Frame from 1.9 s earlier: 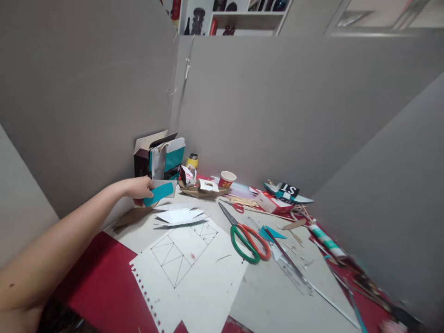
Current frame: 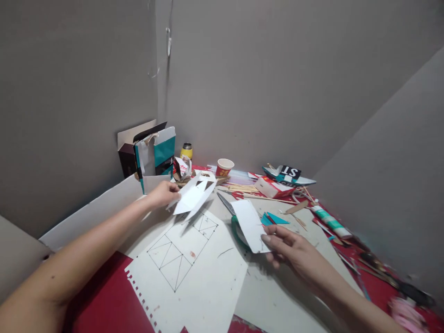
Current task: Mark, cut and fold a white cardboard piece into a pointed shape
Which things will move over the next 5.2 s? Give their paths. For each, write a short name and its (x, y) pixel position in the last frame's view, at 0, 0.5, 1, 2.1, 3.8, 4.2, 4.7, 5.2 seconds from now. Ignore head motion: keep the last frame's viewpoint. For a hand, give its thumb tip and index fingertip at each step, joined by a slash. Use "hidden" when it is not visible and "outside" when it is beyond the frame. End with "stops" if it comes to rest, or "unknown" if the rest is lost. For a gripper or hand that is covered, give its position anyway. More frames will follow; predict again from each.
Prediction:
small white and teal cardboard piece: (251, 225) (239, 247) (232, 280) (259, 276) stops
white folded cardboard with pointed flaps: (194, 197) (206, 208) stops
brown pointed cardboard template: (127, 217) (127, 217) (145, 205) (189, 236) hidden (308, 211) (291, 209) (295, 212)
long white cardboard sheet: (92, 212) (92, 212) (92, 212) (92, 212) (122, 206) (160, 225) (208, 259) (214, 275)
left hand: (186, 198)/(185, 194) (155, 191)/(154, 188) (147, 208)/(146, 202) (195, 211)/(195, 211) (145, 173)/(144, 176) (185, 169)/(182, 168) (229, 211)/(223, 204) (201, 194)/(195, 192)
right hand: (258, 235)/(260, 236) (250, 252)/(252, 255) (250, 284)/(254, 291) (277, 257)/(267, 258) unknown

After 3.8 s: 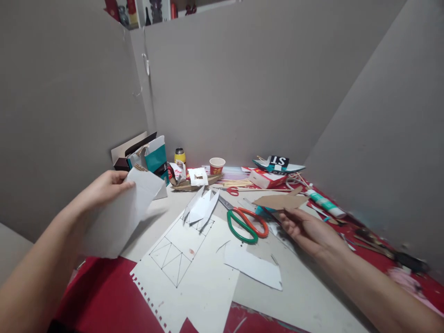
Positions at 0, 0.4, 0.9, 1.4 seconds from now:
brown pointed cardboard template: hidden (295, 197) (276, 197) (275, 199)
long white cardboard sheet: (121, 215) (154, 226) (206, 254) (215, 270)
left hand: (138, 183)/(139, 186) (170, 174)/(170, 173) (217, 207)/(214, 201) (195, 195)/(190, 193)

